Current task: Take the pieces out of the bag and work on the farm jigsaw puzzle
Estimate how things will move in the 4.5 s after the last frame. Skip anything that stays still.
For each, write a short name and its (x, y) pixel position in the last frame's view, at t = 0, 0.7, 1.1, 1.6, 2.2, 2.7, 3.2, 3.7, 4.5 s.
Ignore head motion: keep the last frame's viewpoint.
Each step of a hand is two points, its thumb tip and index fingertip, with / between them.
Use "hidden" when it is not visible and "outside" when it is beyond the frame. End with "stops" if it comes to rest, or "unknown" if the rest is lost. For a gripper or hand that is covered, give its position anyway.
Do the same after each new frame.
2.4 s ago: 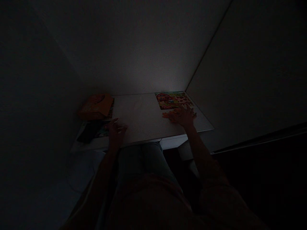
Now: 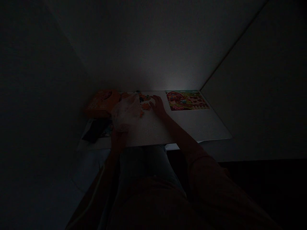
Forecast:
clear plastic bag: (127, 114) (142, 120) (145, 117) (144, 117) (141, 118) (141, 119) (141, 119) (141, 119) (124, 109)
pile of loose puzzle pieces: (143, 102) (137, 104) stops
assembled farm jigsaw puzzle: (187, 100) (188, 101) (184, 106) (183, 109) (184, 109) (183, 108) (183, 108) (182, 111) (184, 111)
left hand: (128, 129)/(126, 126) (141, 134)/(139, 125) (143, 125)/(141, 122) (139, 125)/(138, 124) (135, 124)/(133, 124) (135, 124)/(133, 124) (133, 124)/(133, 123) (134, 124)/(133, 123) (124, 121)/(123, 122)
right hand: (149, 100)/(150, 98) (171, 112)/(172, 107) (168, 121)/(171, 116) (170, 123)/(170, 116) (169, 121)/(169, 118) (172, 123)/(174, 118) (186, 107)/(185, 108) (186, 99)/(185, 103) (166, 122)/(164, 120)

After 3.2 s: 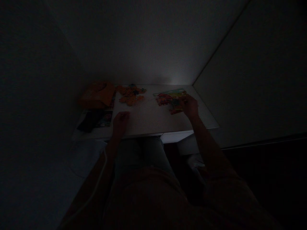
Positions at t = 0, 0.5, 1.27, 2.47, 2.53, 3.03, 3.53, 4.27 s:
clear plastic bag: (136, 110) (136, 110) (119, 100) (137, 108) (139, 110) (134, 107) (144, 108) (147, 107)
dark green puzzle piece: hidden hidden (164, 112) (151, 115) (152, 115) (146, 115) (144, 113) (141, 109)
left hand: (129, 114)/(128, 114) (129, 114)/(129, 114) (120, 112)/(118, 113) (135, 116)/(136, 115) (139, 118)/(137, 114) (126, 113)/(125, 110) (132, 118)/(133, 116) (136, 120)/(138, 115)
right hand: (179, 99)/(178, 100) (178, 90)/(178, 94) (160, 113)/(158, 111) (151, 117)/(151, 114) (152, 116)/(153, 113) (153, 115)/(153, 110) (159, 107)/(162, 102) unknown

